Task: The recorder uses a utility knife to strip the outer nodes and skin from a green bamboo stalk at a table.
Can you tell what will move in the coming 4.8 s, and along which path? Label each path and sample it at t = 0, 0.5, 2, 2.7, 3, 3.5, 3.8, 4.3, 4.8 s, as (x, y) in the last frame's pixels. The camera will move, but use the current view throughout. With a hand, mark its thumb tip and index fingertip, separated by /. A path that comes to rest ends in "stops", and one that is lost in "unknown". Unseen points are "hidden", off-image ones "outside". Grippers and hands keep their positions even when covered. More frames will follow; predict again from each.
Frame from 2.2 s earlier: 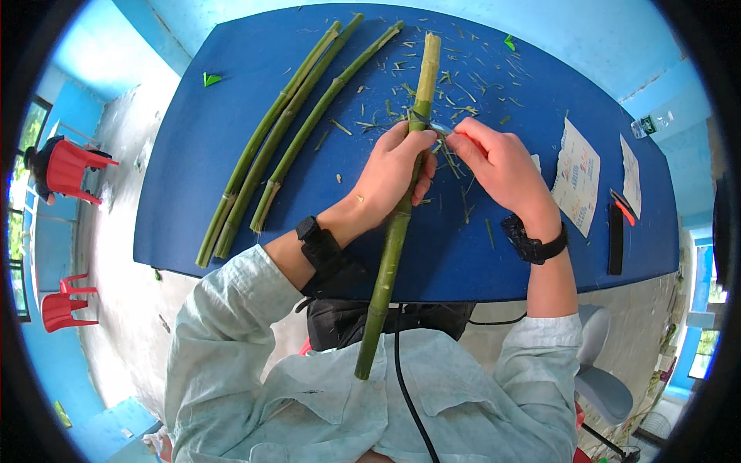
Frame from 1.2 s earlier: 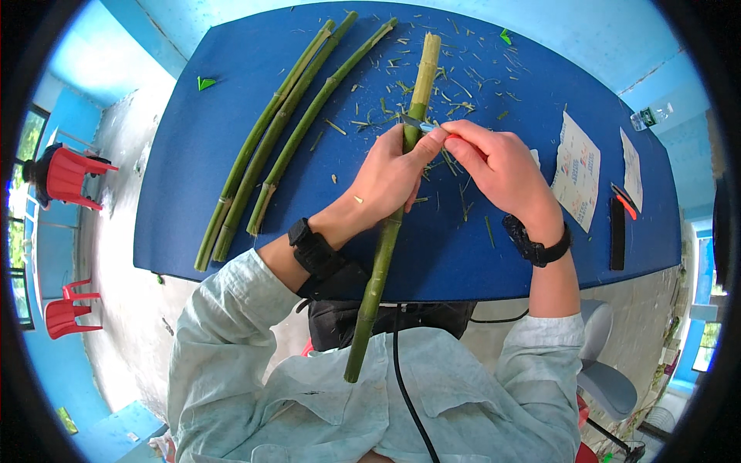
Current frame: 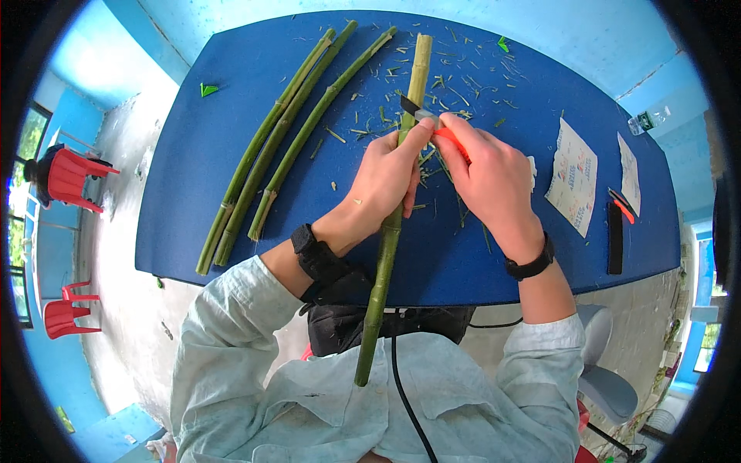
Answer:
orange and blue utility knife: (443, 132) (444, 141) (441, 141) (441, 132) (449, 123) (444, 139) (447, 134) (457, 116) (458, 124)
left hand: (428, 119)/(416, 160) (435, 132)/(416, 158) (426, 126)/(412, 164) (424, 116)/(409, 161) (422, 119)/(411, 159) (423, 137)/(414, 147) (424, 143)/(417, 148) (423, 147)/(414, 151) (424, 140)/(423, 150)
right hand: (439, 138)/(443, 120) (442, 149)/(441, 143) (436, 148)/(438, 130) (434, 140)/(445, 126) (442, 132)/(450, 115) (435, 146)/(438, 130) (436, 142)/(444, 132) (451, 123)/(463, 109) (447, 133)/(453, 122)

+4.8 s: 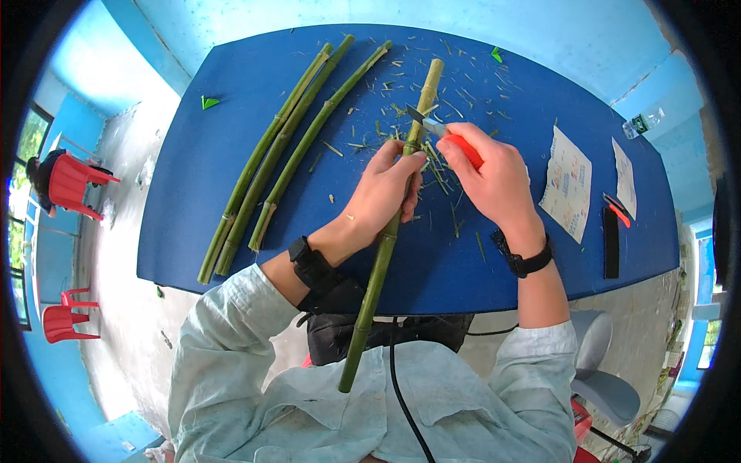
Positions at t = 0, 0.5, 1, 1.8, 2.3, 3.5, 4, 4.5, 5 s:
orange and blue utility knife: (452, 137) (471, 129) (470, 130) (462, 136) (449, 147) (442, 157) (439, 155) (447, 141) (441, 153)
left hand: (419, 153)/(418, 162) (441, 169)/(430, 165) (419, 145)/(424, 159) (414, 136)/(406, 146) (421, 145)/(418, 158) (427, 147)/(415, 173) (417, 145)/(412, 173) stops
right hand: (441, 146)/(447, 134) (454, 133)/(462, 119) (458, 138)/(465, 125) (450, 147)/(458, 133) (434, 151)/(454, 145) (437, 161)/(444, 165) (426, 162)/(437, 153) (434, 146)/(444, 139) (430, 160)/(437, 156)

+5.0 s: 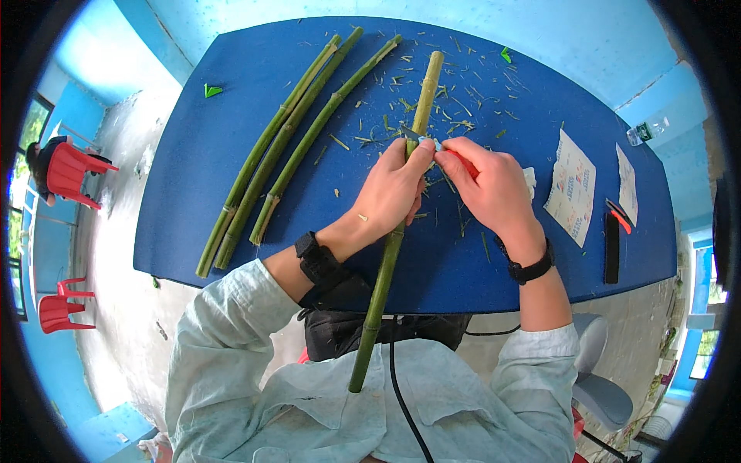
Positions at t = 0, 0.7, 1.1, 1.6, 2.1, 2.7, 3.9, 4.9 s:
left hand: (429, 140)/(418, 170) (420, 132)/(414, 172) (427, 131)/(421, 165) (418, 127)/(415, 168) (418, 120)/(412, 173) (424, 127)/(417, 170) (430, 144)/(415, 157) (439, 145)/(422, 176)
right hand: (438, 158)/(445, 154) (432, 159)/(448, 150) (443, 156)/(450, 147) (431, 156)/(442, 144) (435, 150)/(448, 139) (438, 150)/(445, 142) (455, 151)/(458, 149) (448, 162)/(453, 168)

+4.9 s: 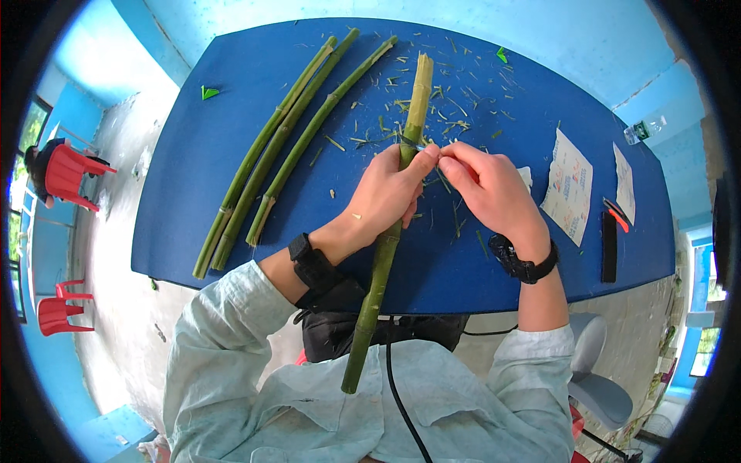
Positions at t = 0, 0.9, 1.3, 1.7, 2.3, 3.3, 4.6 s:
orange and blue utility knife: (446, 156) (434, 147) (434, 143) (440, 148) (439, 152) (444, 141) (438, 144)
left hand: (434, 145)/(417, 177) (418, 131)/(408, 170) (416, 124)/(409, 173) (425, 132)/(411, 160) (429, 138)/(413, 167) (421, 134)/(409, 165) (420, 128)/(409, 165)
right hand: (443, 162)/(448, 168) (428, 155)/(435, 145) (428, 151)/(439, 140) (436, 154)/(436, 147) (435, 160)/(434, 154) (437, 149)/(441, 136) (431, 151)/(442, 139)

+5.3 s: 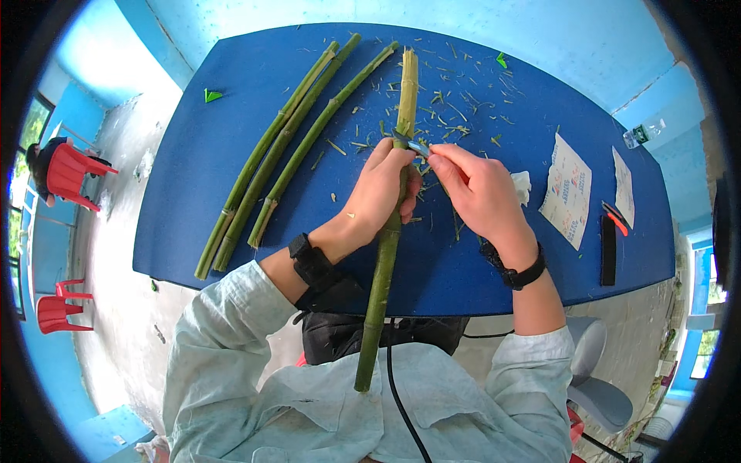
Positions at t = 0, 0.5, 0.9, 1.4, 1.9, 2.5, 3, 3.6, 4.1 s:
left hand: (406, 149)/(410, 162) (424, 147)/(414, 179) (423, 140)/(412, 177) (419, 136)/(410, 174) (420, 136)/(411, 173) (417, 140)/(415, 166) (425, 145)/(416, 175) (418, 140)/(410, 176) (416, 134)/(410, 170)

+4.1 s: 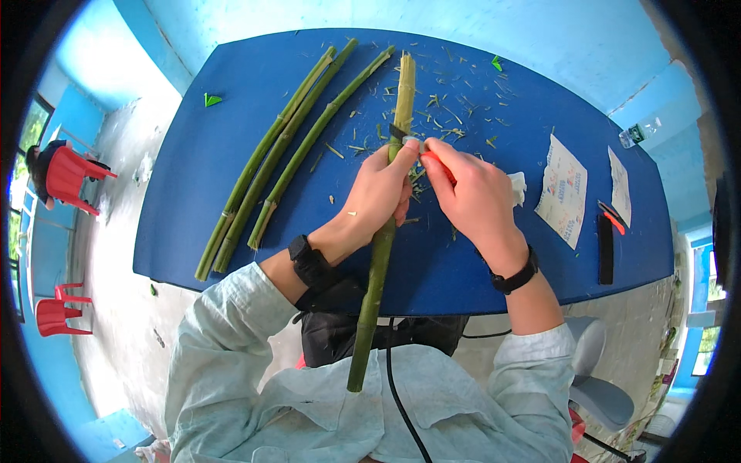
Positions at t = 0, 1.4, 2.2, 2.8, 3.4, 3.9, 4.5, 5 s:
orange and blue utility knife: (431, 153) (432, 160) (434, 151) (441, 141) (437, 158) (444, 166) (438, 157) (440, 161)
left hand: (412, 137)/(407, 172) (415, 142)/(407, 181) (411, 134)/(409, 173) (406, 143)/(410, 168) (416, 150)/(415, 169) (429, 153)/(417, 187) (420, 150)/(411, 183) (425, 152)/(412, 181)
right hand: (425, 159)/(429, 149) (429, 166)/(434, 159) (428, 157)/(434, 150) (434, 148)/(441, 139) (437, 163)/(436, 154) (443, 167)/(442, 161) (434, 164)/(446, 164) (439, 167)/(440, 158)

